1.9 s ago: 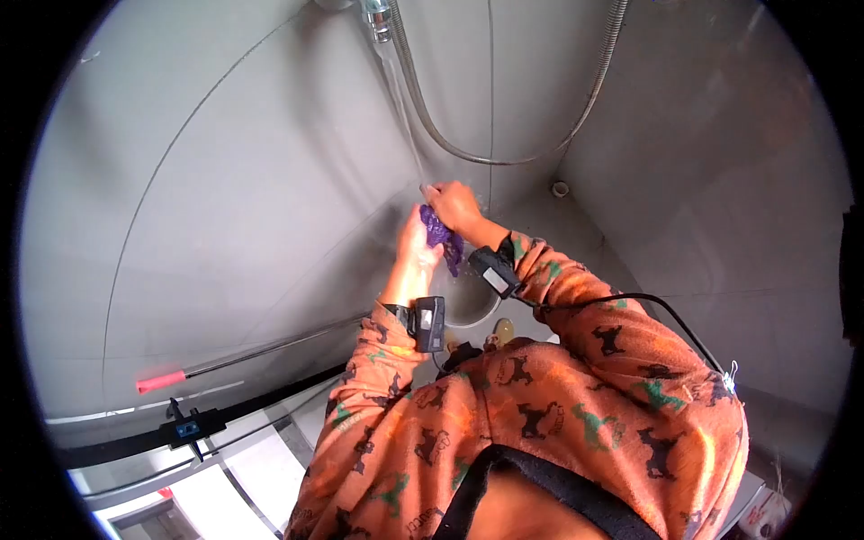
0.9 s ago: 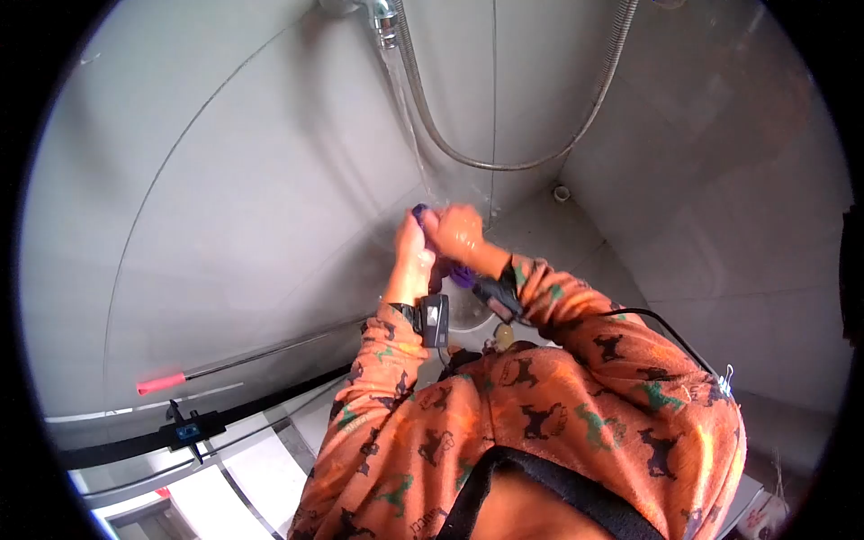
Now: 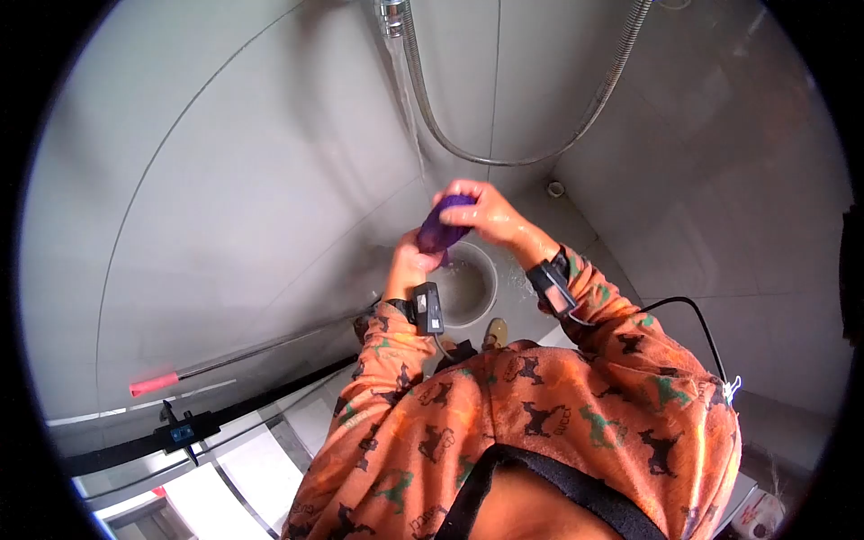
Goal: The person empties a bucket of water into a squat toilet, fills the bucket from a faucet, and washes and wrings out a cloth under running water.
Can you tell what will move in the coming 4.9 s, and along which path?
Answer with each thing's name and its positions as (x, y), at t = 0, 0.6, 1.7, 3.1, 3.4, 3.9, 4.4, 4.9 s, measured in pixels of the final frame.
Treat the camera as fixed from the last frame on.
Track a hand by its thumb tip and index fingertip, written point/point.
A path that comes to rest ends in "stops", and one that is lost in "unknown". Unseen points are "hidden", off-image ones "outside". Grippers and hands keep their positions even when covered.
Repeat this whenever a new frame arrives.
purple cloth: (444, 224) (457, 218) (464, 245) (446, 241) (469, 256) (439, 244) (415, 392) (422, 361)
white plastic bucket with colorful label: (455, 285) (455, 285) (455, 285) (455, 285) (455, 285) (455, 285) (477, 200) (508, 205)
left hand: (439, 238)/(441, 237) (426, 222)/(448, 218) (469, 244)/(466, 236) (439, 225)/(432, 217) (474, 257)/(481, 249) (418, 232)/(411, 224) (397, 381)/(389, 372) (409, 349)/(412, 339)
right hand: (447, 211)/(448, 207) (479, 182)/(462, 173) (440, 241)/(442, 242) (460, 205)/(451, 210) (443, 238)/(440, 241) (464, 222)/(461, 223) (471, 276)/(479, 267) (516, 210)/(520, 230)

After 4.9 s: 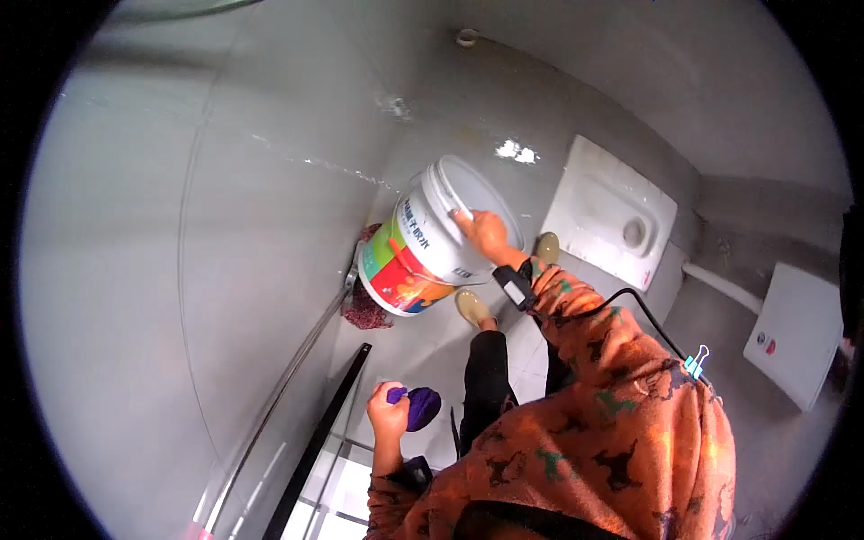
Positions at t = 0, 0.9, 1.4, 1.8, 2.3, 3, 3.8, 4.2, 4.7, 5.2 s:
purple cloth: (417, 406) (393, 389) (412, 391) (430, 424) (442, 432) (382, 288) (390, 312) (394, 300) (384, 281) (393, 294)
white plastic bucket with colorful label: (432, 240) (489, 231) (486, 235) (415, 220) (408, 198) (423, 382) stops
left hand: (401, 399)/(400, 390) (380, 380)/(380, 369) (398, 378)/(397, 367) (415, 422)/(409, 413) (431, 432)/(423, 426) (333, 301)/(329, 287) (295, 316)/(304, 309) (309, 303)/(311, 293) (305, 297)/(298, 282) (315, 302)/(311, 285)
right hand: (453, 214)/(468, 228) (527, 213)/(514, 226) (490, 232)/(490, 239) (430, 281)/(436, 269) (455, 244)/(453, 241) (405, 259)/(402, 254) (440, 219)/(435, 217) (442, 207)/(437, 203) (443, 193)/(437, 180) (451, 198)/(443, 181)

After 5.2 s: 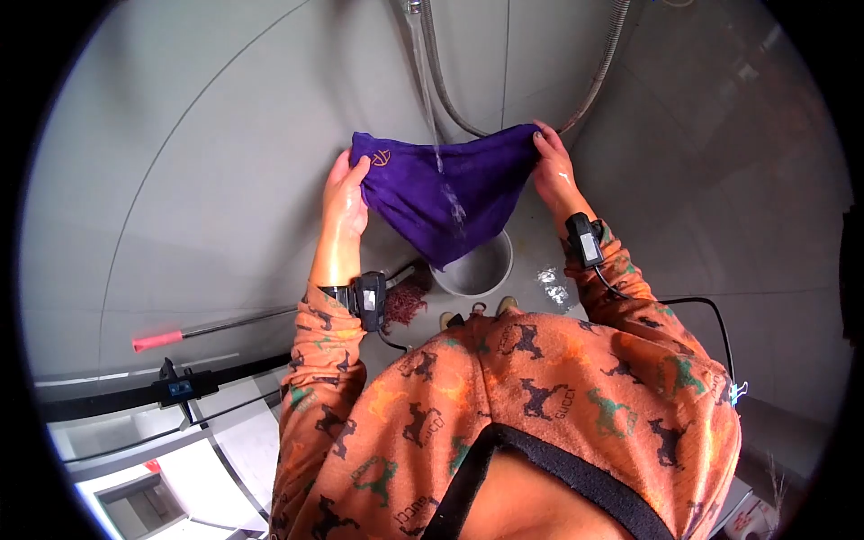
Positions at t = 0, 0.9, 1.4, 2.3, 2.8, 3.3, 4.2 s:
purple cloth: (443, 192) (452, 181) (459, 195) (427, 144) (415, 157) (440, 178) (428, 183)
left hand: (366, 157)/(367, 144) (383, 148)/(385, 135) (429, 143)/(428, 130) (417, 143)/(438, 143) (387, 144)/(413, 152) (412, 127)/(427, 145) (404, 136)/(428, 141)
right hand: (535, 134)/(531, 121) (523, 132)/(520, 117) (452, 170)/(457, 129) (421, 145)/(435, 144) (406, 160)/(410, 161) (435, 147)/(431, 154) (416, 146)/(430, 148)

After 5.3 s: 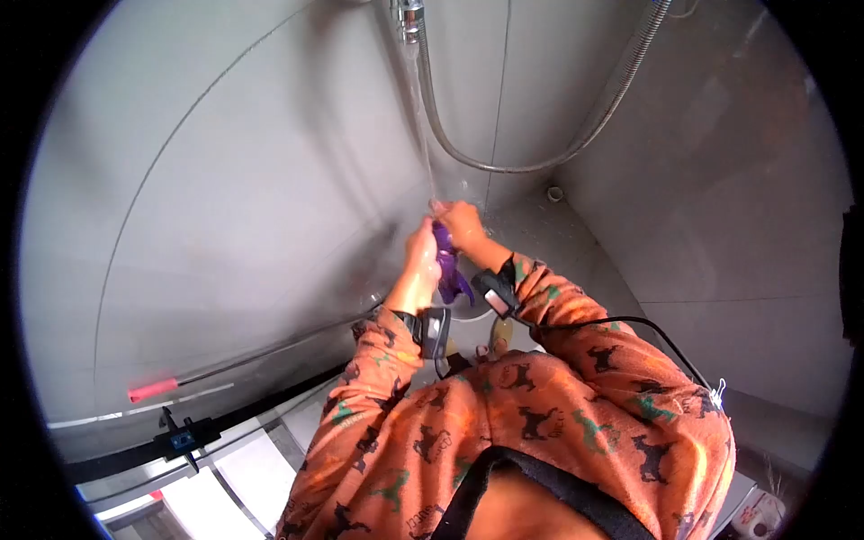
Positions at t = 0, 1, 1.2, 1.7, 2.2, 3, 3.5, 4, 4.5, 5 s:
purple cloth: (445, 259) (436, 232) (456, 265) (438, 249) (456, 229) (447, 247) (444, 246) (427, 241) (449, 235) (444, 243)
left hand: (420, 211)/(436, 218) (421, 212)/(440, 212) (438, 218)/(448, 221) (419, 207)/(443, 218) (423, 216)/(438, 228) (426, 210)/(442, 221) (422, 235)/(439, 237) (416, 226)/(434, 226) (426, 218)/(453, 224) (430, 224)/(445, 219)
right hand: (430, 207)/(436, 214) (420, 235)/(425, 228) (424, 209)/(431, 208) (433, 235)/(435, 202) (460, 192)/(462, 187) (453, 221)/(443, 211) (442, 262)/(426, 229) (424, 235)/(440, 221) (445, 211)/(441, 206) (436, 210)/(441, 207)

